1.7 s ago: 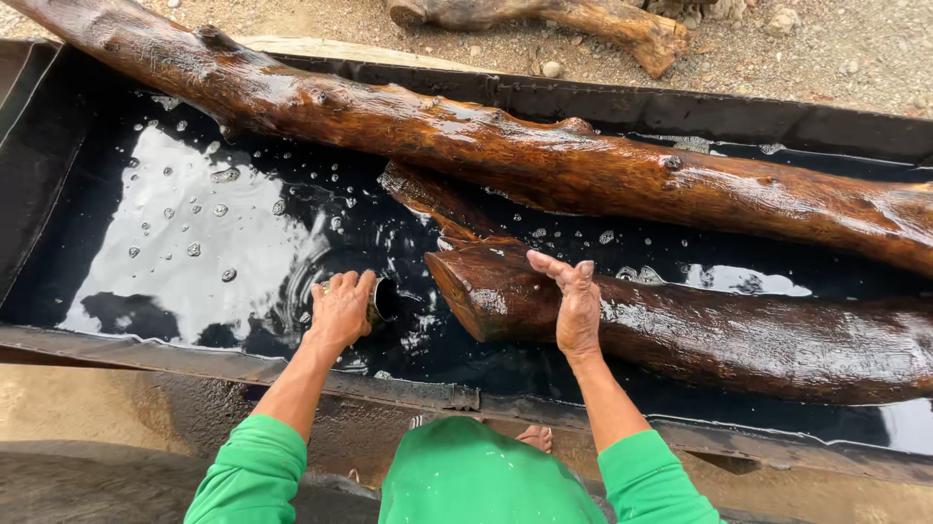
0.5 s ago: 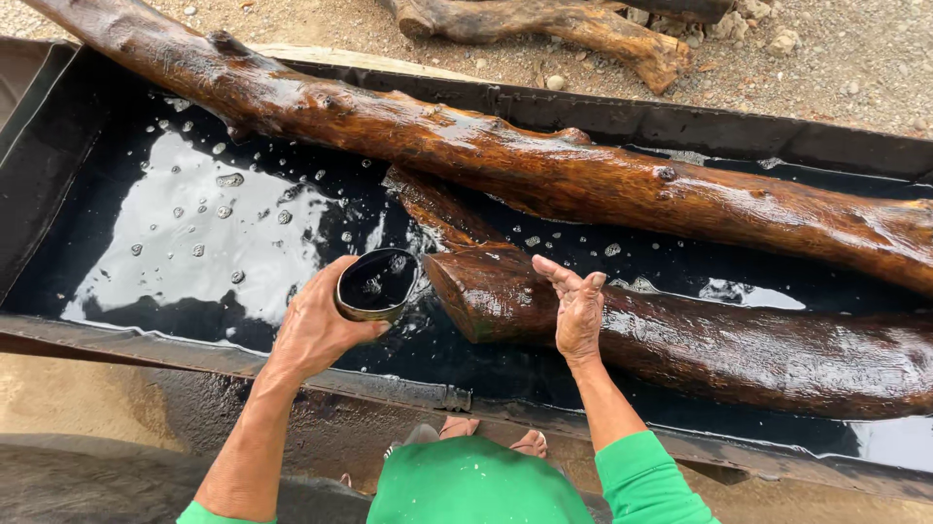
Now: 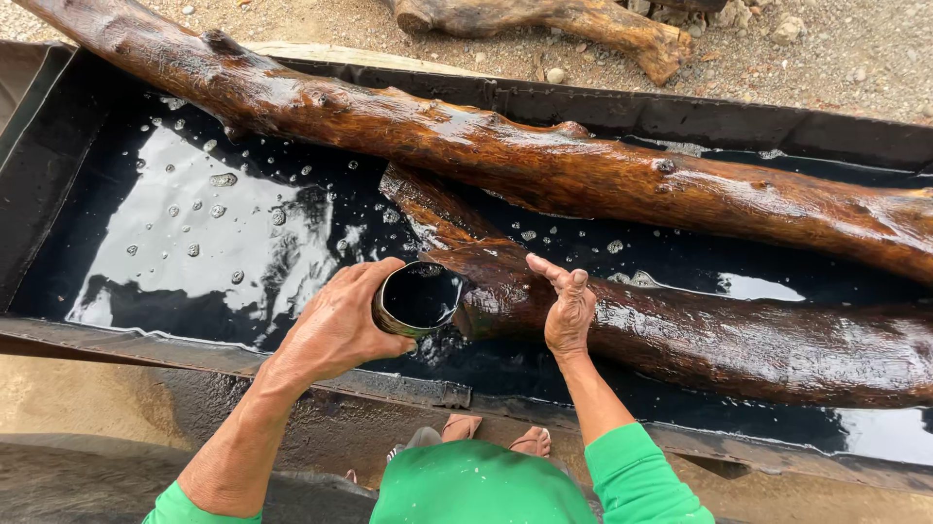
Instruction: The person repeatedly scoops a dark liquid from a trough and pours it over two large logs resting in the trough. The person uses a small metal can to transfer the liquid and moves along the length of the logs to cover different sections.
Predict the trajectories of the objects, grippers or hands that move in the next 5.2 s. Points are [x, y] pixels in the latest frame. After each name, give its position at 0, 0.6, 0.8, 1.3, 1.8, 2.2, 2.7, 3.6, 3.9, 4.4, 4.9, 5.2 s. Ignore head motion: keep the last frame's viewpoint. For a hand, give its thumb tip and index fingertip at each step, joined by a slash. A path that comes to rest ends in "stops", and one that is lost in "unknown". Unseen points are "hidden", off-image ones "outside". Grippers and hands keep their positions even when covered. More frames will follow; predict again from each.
small green metal can: [415, 303] [428, 330] [433, 338] [441, 341] [450, 342] [452, 344] [458, 345] [461, 349] [464, 349] [466, 358] [469, 369] [475, 373]
left hand: [408, 348]/[401, 263] [419, 375]/[418, 291] [421, 380]/[422, 298] [434, 386]/[429, 306] [450, 387]/[439, 312] [455, 387]/[438, 329] [461, 386]/[442, 328] [469, 382]/[445, 325] [473, 381]/[447, 330] [481, 388]/[454, 331] [487, 394]/[458, 339] [497, 393]/[468, 337]
right hand: [586, 252]/[526, 245] [580, 266]/[527, 257] [578, 270]/[526, 260] [569, 273]/[528, 267] [583, 275]/[531, 271] [584, 275]/[532, 272] [595, 276]/[540, 272] [611, 280]/[541, 268] [621, 287]/[544, 250] [626, 295]/[545, 245] [639, 305]/[553, 254] [636, 313]/[553, 262]

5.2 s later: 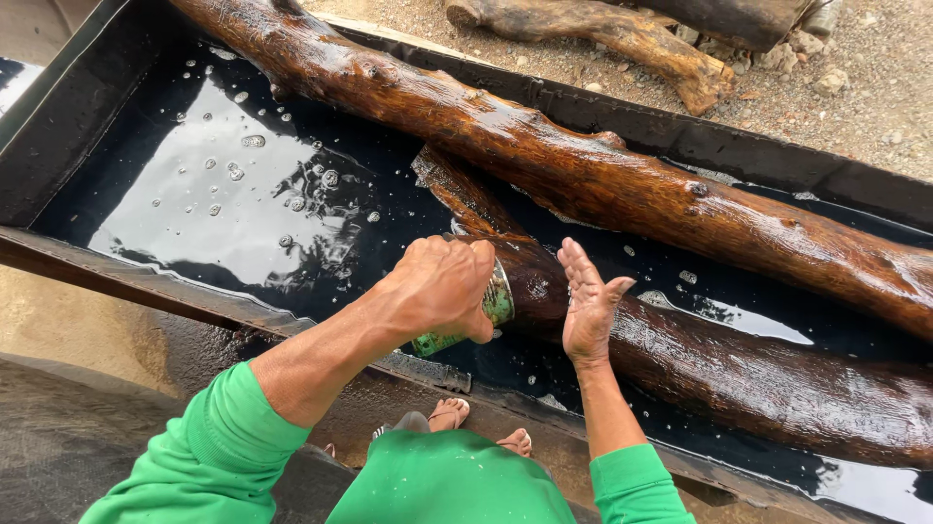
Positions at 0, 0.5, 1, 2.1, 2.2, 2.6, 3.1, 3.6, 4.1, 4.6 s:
small green metal can: [465, 309] [472, 312] [470, 313] [400, 278] [405, 278] [406, 281] [393, 280] [421, 260] [612, 282] [721, 365]
left hand: [484, 332]/[463, 272] [489, 337]/[471, 277] [485, 339]/[467, 282] [411, 313]/[412, 250] [412, 310]/[418, 250] [432, 314]/[437, 240] [420, 299]/[395, 237] [446, 298]/[395, 230] [642, 319]/[591, 257] [709, 434]/[690, 352]
right hand: [646, 254]/[565, 207] [625, 264]/[548, 219] [624, 265]/[550, 222] [637, 276]/[600, 242] [635, 277]/[600, 243] [618, 284]/[599, 251] [601, 290]/[588, 264] [523, 323]/[551, 275] [558, 345]/[665, 287] [671, 385]/[745, 351]

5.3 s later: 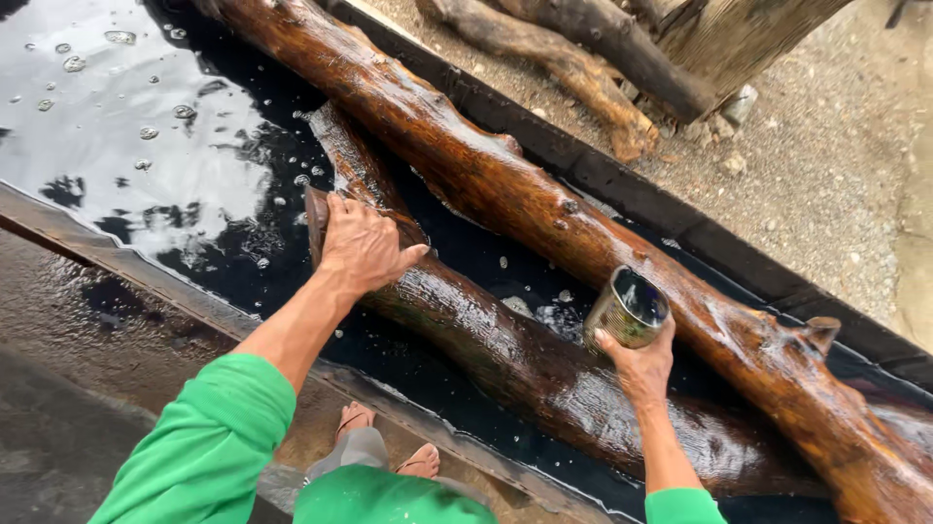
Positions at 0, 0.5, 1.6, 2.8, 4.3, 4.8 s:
small green metal can: [627, 311] [617, 299] [547, 273] [534, 296] [522, 309] [517, 366]
left hand: [445, 246]/[378, 228] [439, 248]/[389, 232] [412, 284]/[366, 279] [403, 309]/[355, 307] [409, 321]/[360, 324] [413, 317]/[370, 313]
right hand: [588, 316]/[651, 281] [576, 303]/[625, 251] [509, 288]/[557, 213] [496, 315]/[537, 235] [487, 331]/[523, 246] [502, 391]/[520, 314]

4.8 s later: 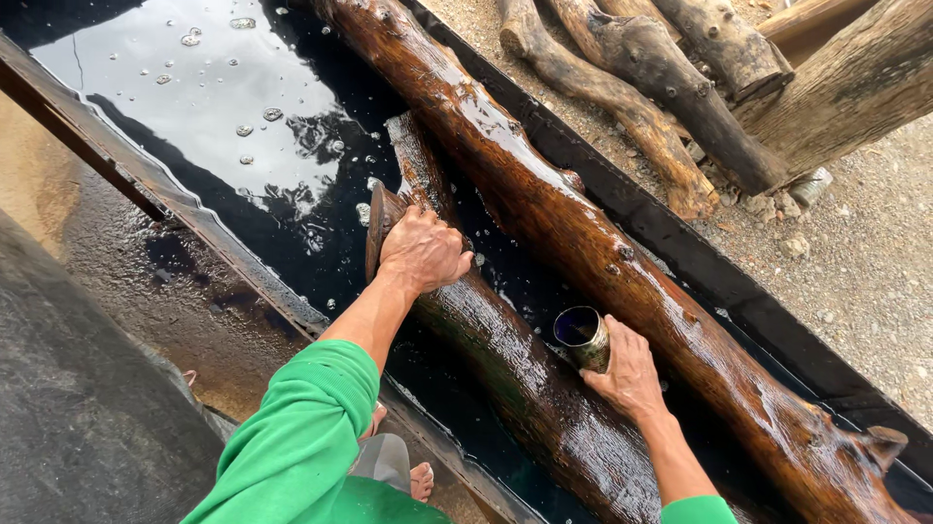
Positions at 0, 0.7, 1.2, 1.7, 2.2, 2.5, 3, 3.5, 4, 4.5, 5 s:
small green metal can: [585, 338] [578, 338] [575, 331] [636, 355] [707, 381] [702, 367] [695, 339] [693, 319] [686, 315] [621, 368] [600, 349]
right hand: [563, 362]/[599, 283] [540, 347]/[581, 285] [537, 335]/[581, 281] [603, 354]/[663, 318] [666, 375]/[738, 349] [664, 360]/[734, 327] [657, 338]/[721, 296] [657, 337]/[708, 276] [658, 341]/[698, 281] [601, 384]/[641, 328] [576, 359]/[611, 306]

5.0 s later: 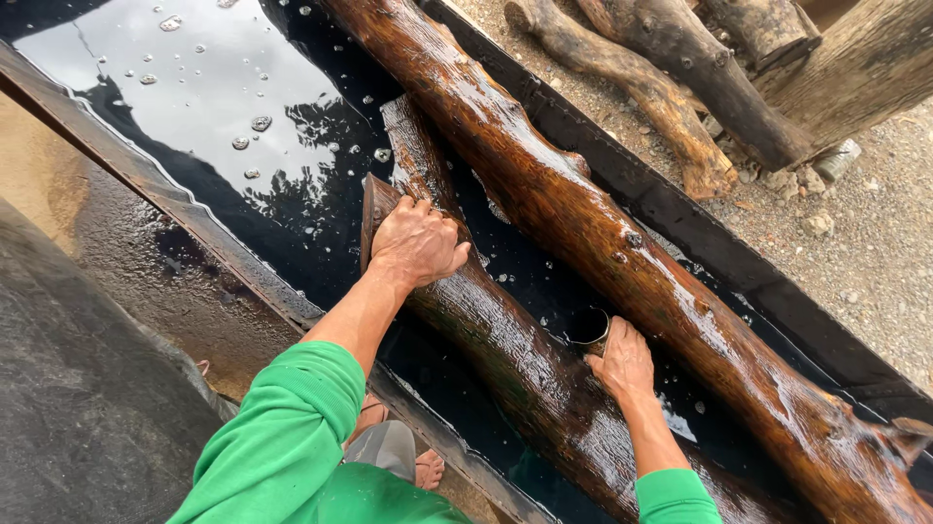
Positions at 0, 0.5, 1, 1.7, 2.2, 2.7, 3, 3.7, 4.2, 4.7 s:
small green metal can: [593, 333] [575, 322] [630, 327] [705, 332] [691, 282] [657, 229] [660, 216] [708, 297] [688, 252] [722, 315]
right hand: [569, 344]/[605, 288] [546, 325]/[593, 272] [595, 329]/[664, 288] [667, 330]/[745, 289] [652, 285]/[728, 227] [614, 229]/[677, 160] [615, 217]/[683, 139] [670, 303]/[734, 234] [647, 271]/[710, 192] [689, 335]/[737, 266]

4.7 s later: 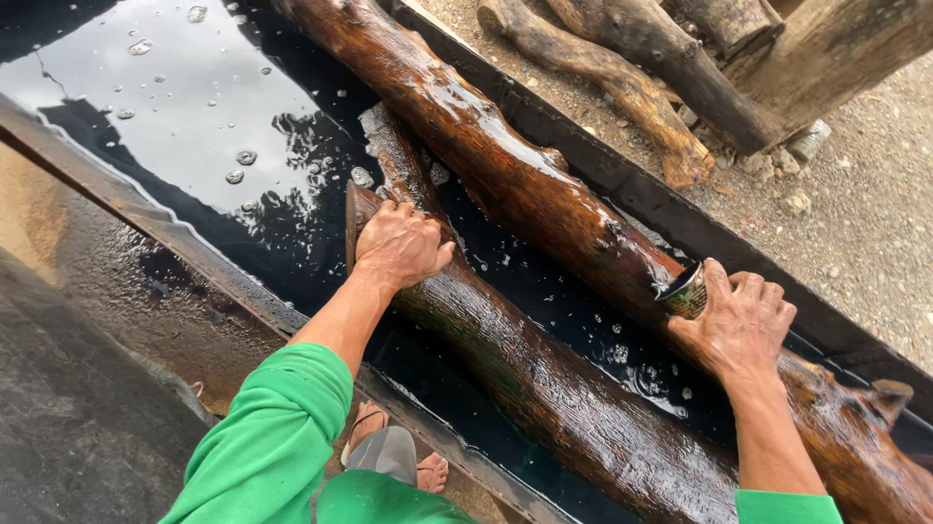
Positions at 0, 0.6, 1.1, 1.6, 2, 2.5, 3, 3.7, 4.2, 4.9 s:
small green metal can: [691, 295] [756, 370] [635, 401] [618, 407] [615, 420] [647, 426] [618, 361] [584, 317] [605, 336] [649, 402]
left hand: [474, 237]/[428, 230] [483, 242]/[437, 232] [509, 263]/[477, 231] [643, 463]/[623, 368] [648, 460]/[618, 370] [640, 448]/[681, 381] [603, 373]/[671, 340] [606, 347]/[631, 335] [619, 365]/[620, 345] [643, 439]/[626, 408]
right hand: [661, 317]/[701, 247] [714, 383]/[777, 327] [606, 397]/[680, 391] [563, 410]/[656, 414] [583, 459]/[656, 419] [664, 505]/[727, 448] outside/[724, 442] [649, 519]/[715, 435] [651, 519]/[714, 440] outside/[714, 447]

